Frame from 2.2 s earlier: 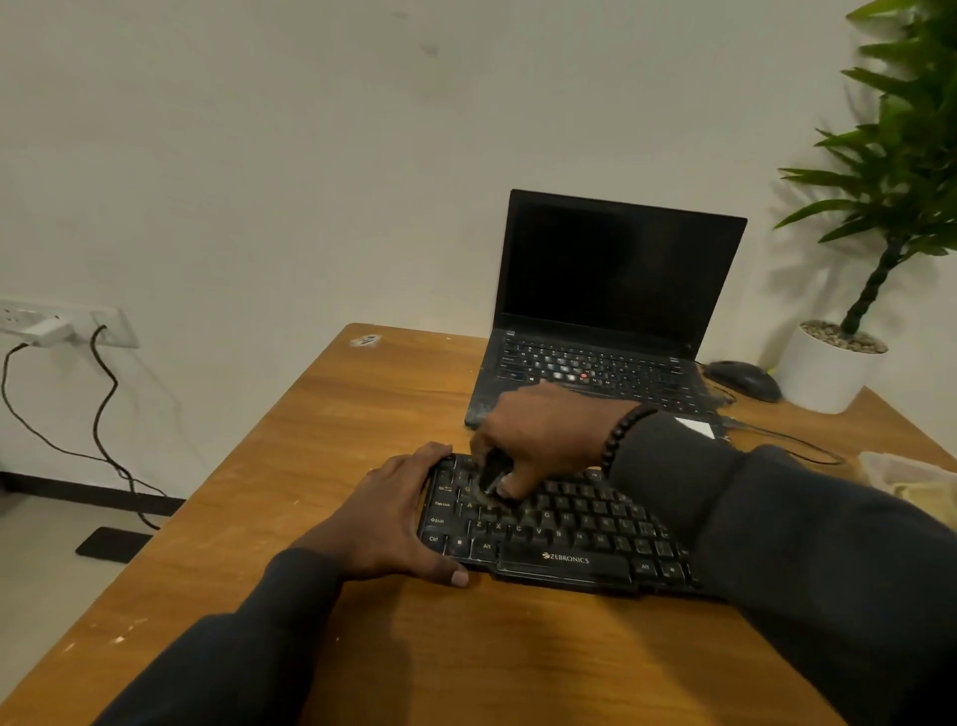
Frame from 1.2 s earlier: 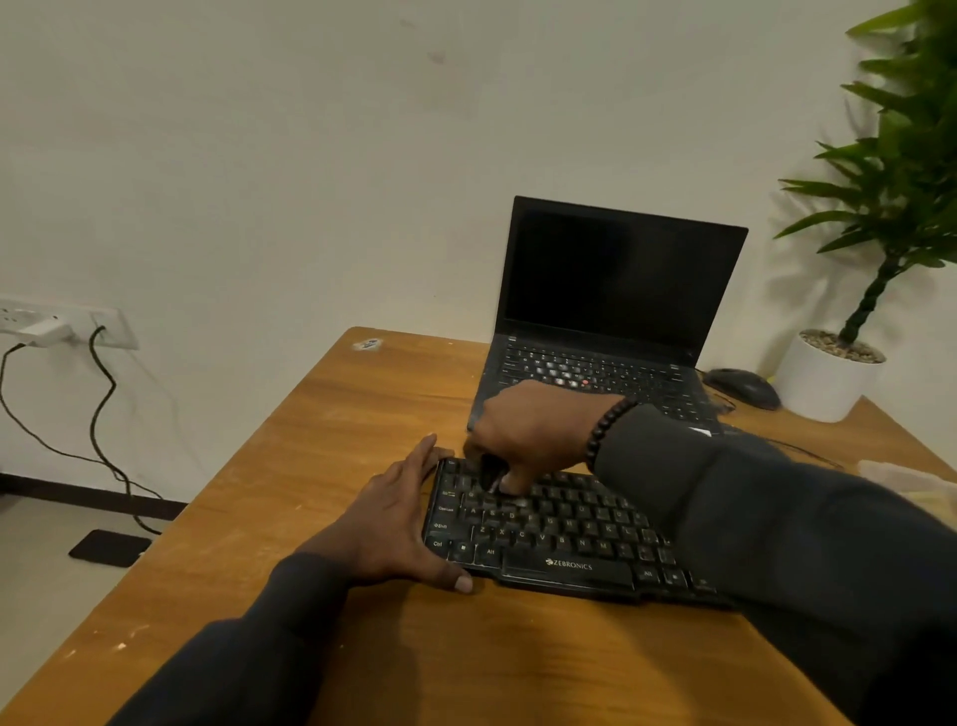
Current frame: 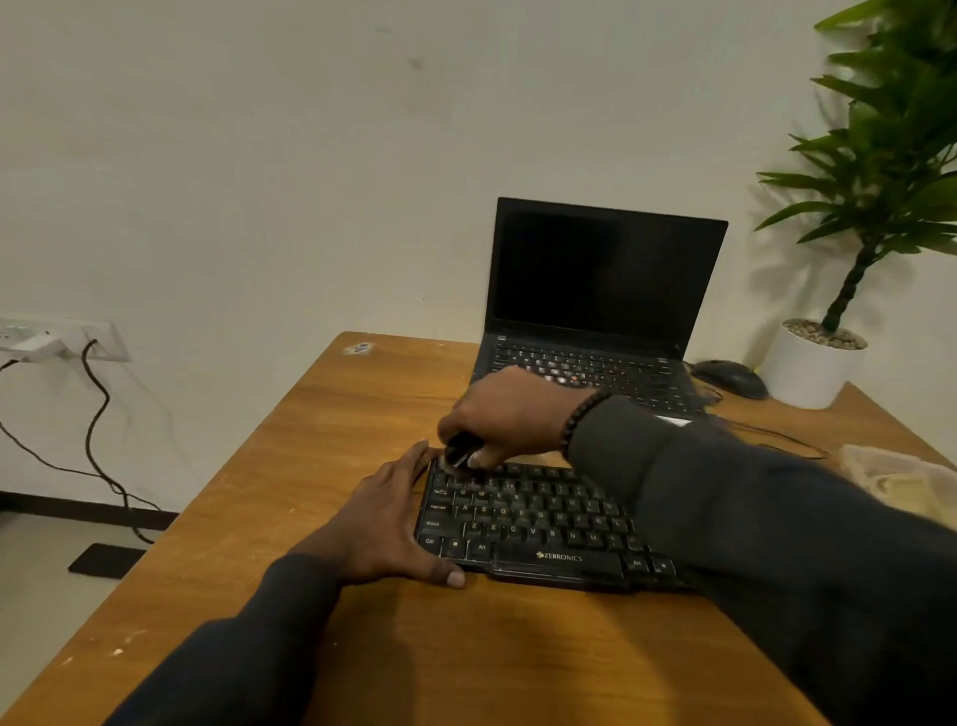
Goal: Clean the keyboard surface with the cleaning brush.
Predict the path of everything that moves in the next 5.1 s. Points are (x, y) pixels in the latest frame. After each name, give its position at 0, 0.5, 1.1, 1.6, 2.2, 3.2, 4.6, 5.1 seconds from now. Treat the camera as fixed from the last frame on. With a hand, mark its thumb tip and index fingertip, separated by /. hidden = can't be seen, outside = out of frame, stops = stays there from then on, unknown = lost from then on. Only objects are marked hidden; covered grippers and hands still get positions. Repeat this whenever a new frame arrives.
small black cleaning brush: (461, 452) (551, 463) (520, 449) (587, 449) (591, 543) (598, 563) (612, 546) (633, 493)
black external keyboard: (598, 527) (600, 526) (598, 526) (613, 529) (614, 529) (618, 528) (619, 530) (604, 531)
left hand: (466, 579)/(433, 438) (466, 577)/(428, 437) (463, 579)/(428, 439) (545, 592)/(542, 436) (554, 588)/(543, 478) (552, 588)/(545, 486) (550, 592)/(541, 490) (518, 573)/(536, 454)
right hand: (461, 461)/(445, 438) (557, 476)/(543, 456) (520, 466)/(508, 446) (584, 457)/(569, 431) (592, 551)/(566, 521) (598, 569)/(573, 535) (610, 554)/(585, 518) (622, 502)/(606, 470)

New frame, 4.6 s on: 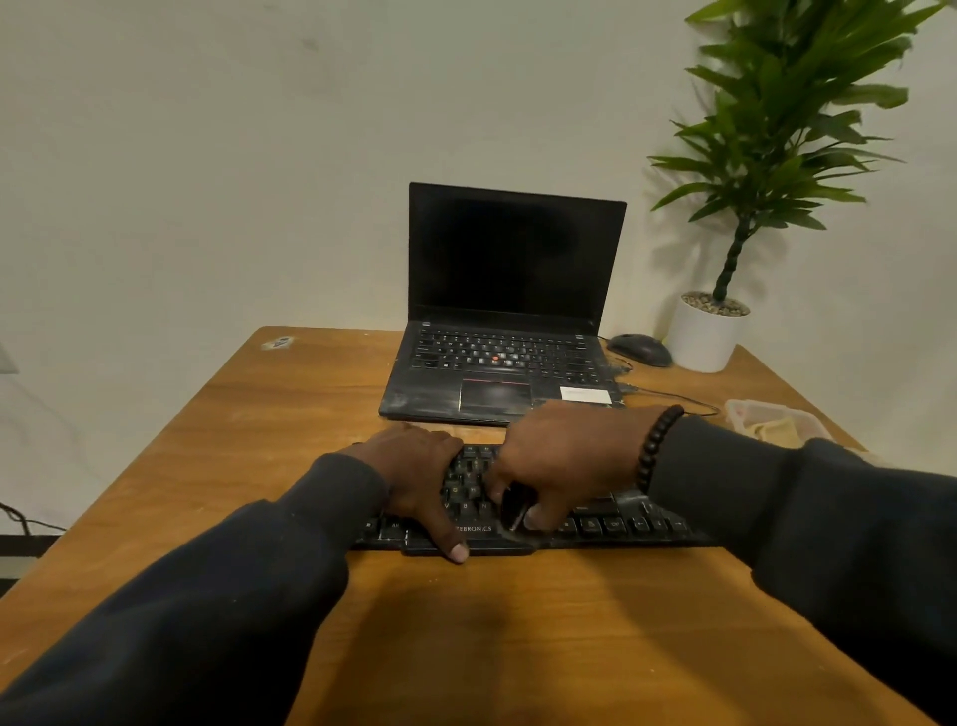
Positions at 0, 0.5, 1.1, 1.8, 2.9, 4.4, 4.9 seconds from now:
small black cleaning brush: (516, 507) (536, 458) (484, 452) (507, 495) (528, 502) (524, 482) (504, 492)
black external keyboard: (529, 494) (515, 496) stops
left hand: (463, 557)/(460, 466) (431, 544)/(452, 431) (465, 557)/(478, 449) (463, 556)/(474, 458) (462, 557)/(473, 452) (463, 557)/(475, 449) (462, 560)/(471, 463)
right hand: (513, 514)/(492, 484) (526, 466)/(513, 439) (487, 452)/(473, 429) (507, 500)/(497, 478) (523, 515)/(509, 486) (521, 498)/(504, 472) (501, 502)/(482, 476)

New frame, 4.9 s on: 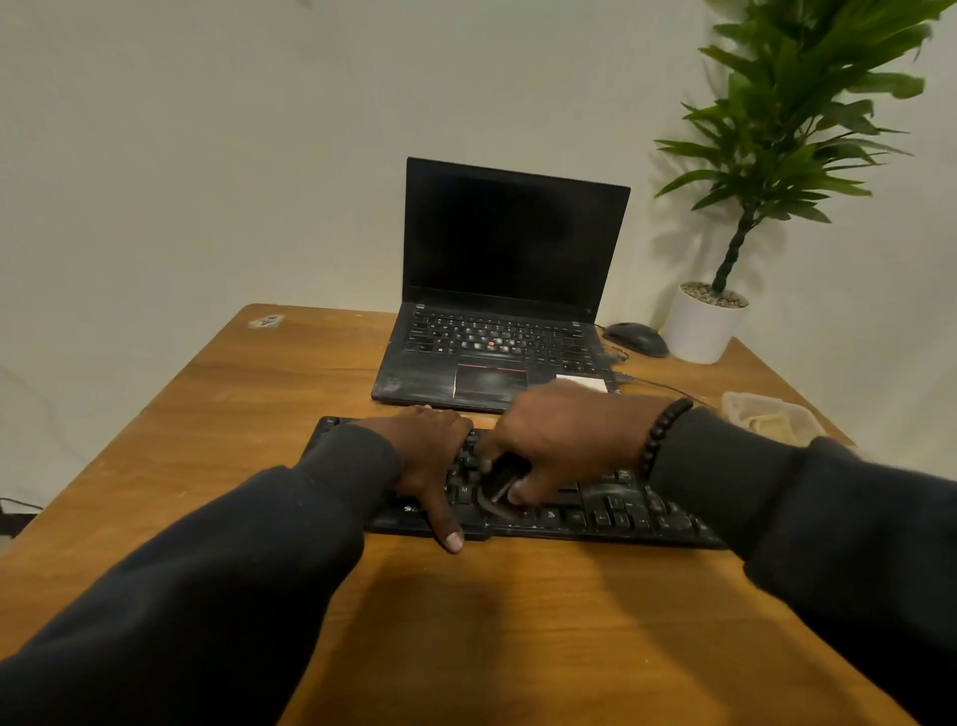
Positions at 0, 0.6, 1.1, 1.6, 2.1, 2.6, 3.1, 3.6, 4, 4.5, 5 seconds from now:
small black cleaning brush: (502, 481) (502, 496) (568, 448) (552, 427) (510, 436) (539, 415) (493, 409) (524, 421) (558, 423) (567, 409) (563, 420)
left hand: (458, 547)/(467, 449) (456, 549)/(466, 444) (488, 539)/(483, 413) (485, 545)/(483, 429) (488, 540)/(492, 422) (491, 539)/(486, 421) (496, 537)/(479, 388) (497, 539)/(480, 386) (492, 540)/(492, 404) (521, 537)/(518, 430) (524, 537)/(521, 427)
right hand: (499, 491)/(480, 463) (502, 502)/(483, 465) (560, 460)/(542, 429) (545, 435)/(532, 412) (508, 447)/(500, 427) (534, 421)/(529, 399) (492, 418)/(489, 395) (519, 430)/(509, 408) (552, 430)/(539, 408) (561, 418)/(553, 400) (560, 427)/(555, 407)

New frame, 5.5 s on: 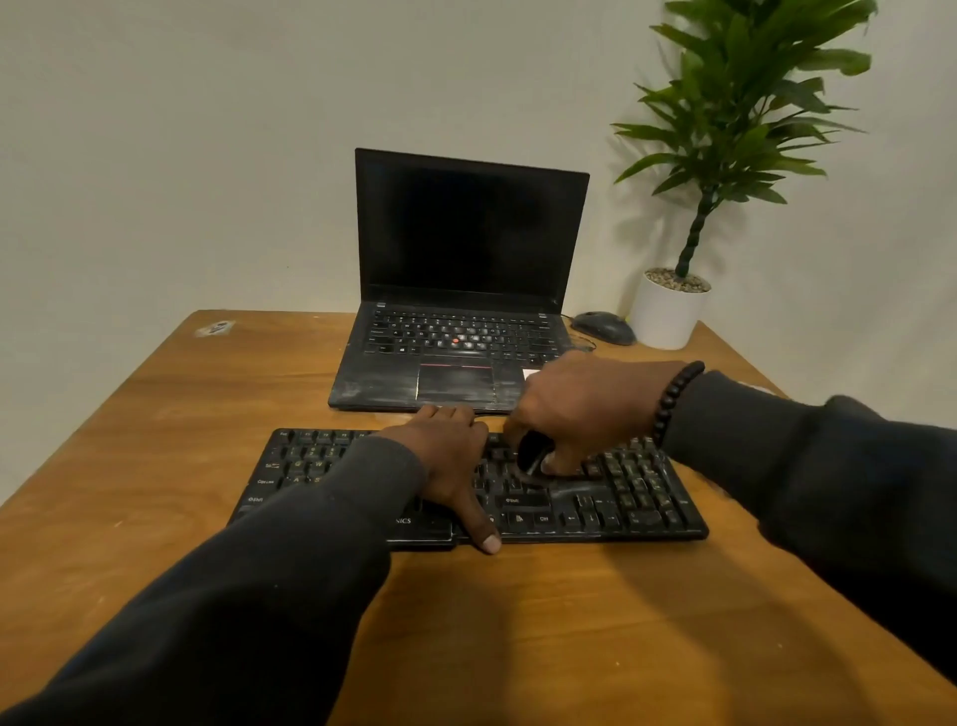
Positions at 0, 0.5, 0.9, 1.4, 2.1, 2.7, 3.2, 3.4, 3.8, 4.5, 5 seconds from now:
small black cleaning brush: (532, 454) (543, 442) (547, 443) (535, 458) (531, 443) (528, 432) (521, 483) (513, 512) (582, 479) (579, 459) (580, 479)
left hand: (491, 547)/(484, 436) (490, 548)/(483, 432) (490, 549)/(483, 432) (490, 548)/(482, 433) (489, 547)/(482, 436) (486, 550)/(482, 433) (487, 551)/(485, 440) (490, 552)/(487, 446) (498, 551)/(496, 428) (546, 558)/(540, 435) (544, 559)/(539, 437)
right hand: (529, 470)/(513, 442) (537, 454)/(524, 425) (542, 456)/(528, 428) (530, 470)/(515, 443) (528, 456)/(513, 426) (526, 445)/(511, 414) (522, 488)/(510, 458) (509, 523)/(492, 496) (576, 489)/(550, 452) (578, 474)/(565, 439) (585, 493)/(566, 457)

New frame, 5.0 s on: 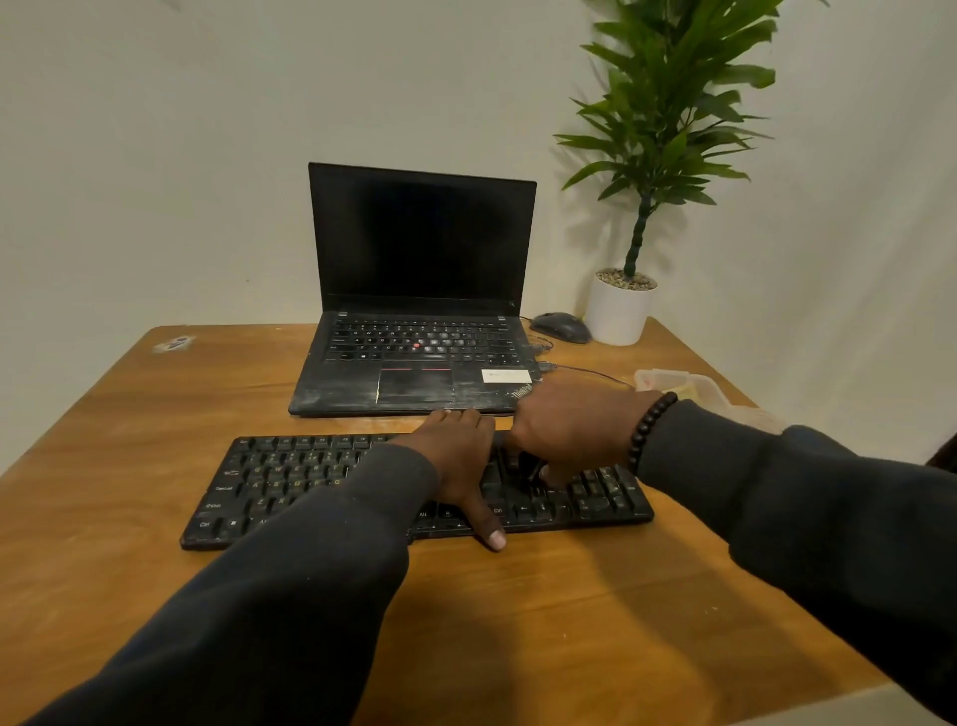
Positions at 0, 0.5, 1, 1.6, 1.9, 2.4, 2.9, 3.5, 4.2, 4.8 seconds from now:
small black cleaning brush: (529, 467) (540, 468) (560, 486) (524, 434) (516, 444) (557, 407) (545, 415) (508, 418) (537, 430) (546, 481)
right hand: (533, 479)/(516, 447) (538, 482)/(513, 457) (558, 496)/(536, 464) (524, 444)/(505, 421) (514, 456)/(501, 430) (549, 414)/(550, 391) (532, 418)/(529, 397) (504, 426)/(499, 406) (535, 445)/(523, 423) (546, 488)/(527, 458)

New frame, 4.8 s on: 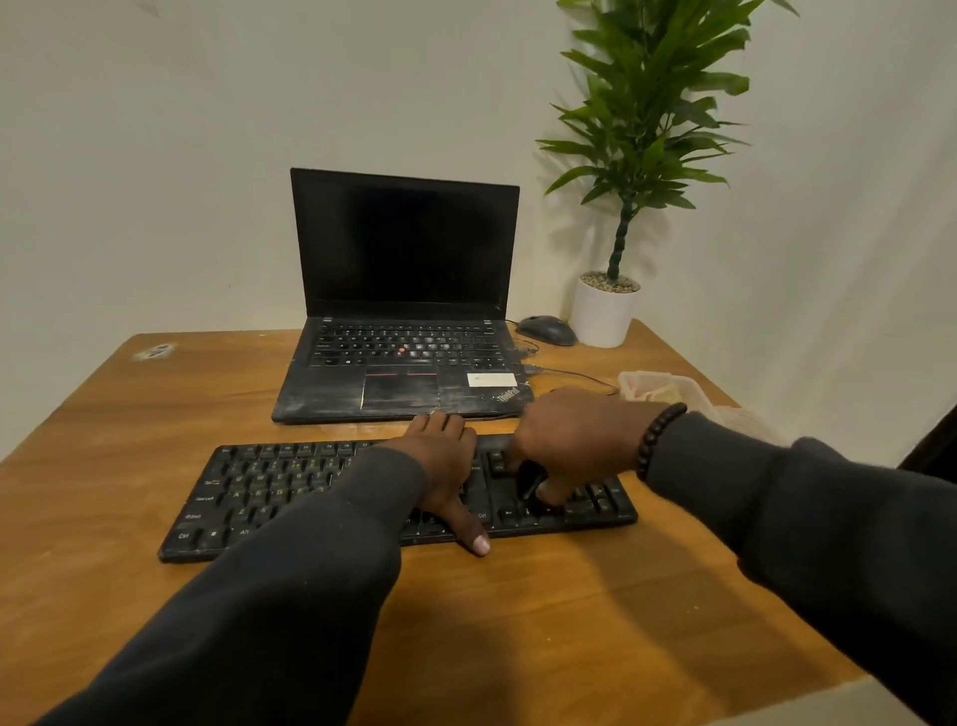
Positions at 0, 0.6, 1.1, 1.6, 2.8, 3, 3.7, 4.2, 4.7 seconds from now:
small black cleaning brush: (529, 484) (555, 463) (563, 447) (567, 482) (600, 453) (592, 478) (554, 412) (582, 492) (582, 458)
left hand: (481, 549)/(471, 437) (481, 548)/(472, 432) (492, 542)/(480, 429) (519, 543)/(506, 452) (546, 531)/(525, 440) (543, 536)/(523, 436) (541, 533)/(512, 442) (546, 537)/(519, 455) (541, 538)/(513, 452)
right hand: (529, 491)/(511, 461) (546, 479)/(534, 455) (554, 453)/(537, 420) (563, 487)/(544, 470) (595, 464)/(566, 440) (590, 487)/(561, 463) (558, 418)/(541, 393) (590, 497)/(564, 466) (583, 468)/(561, 447)

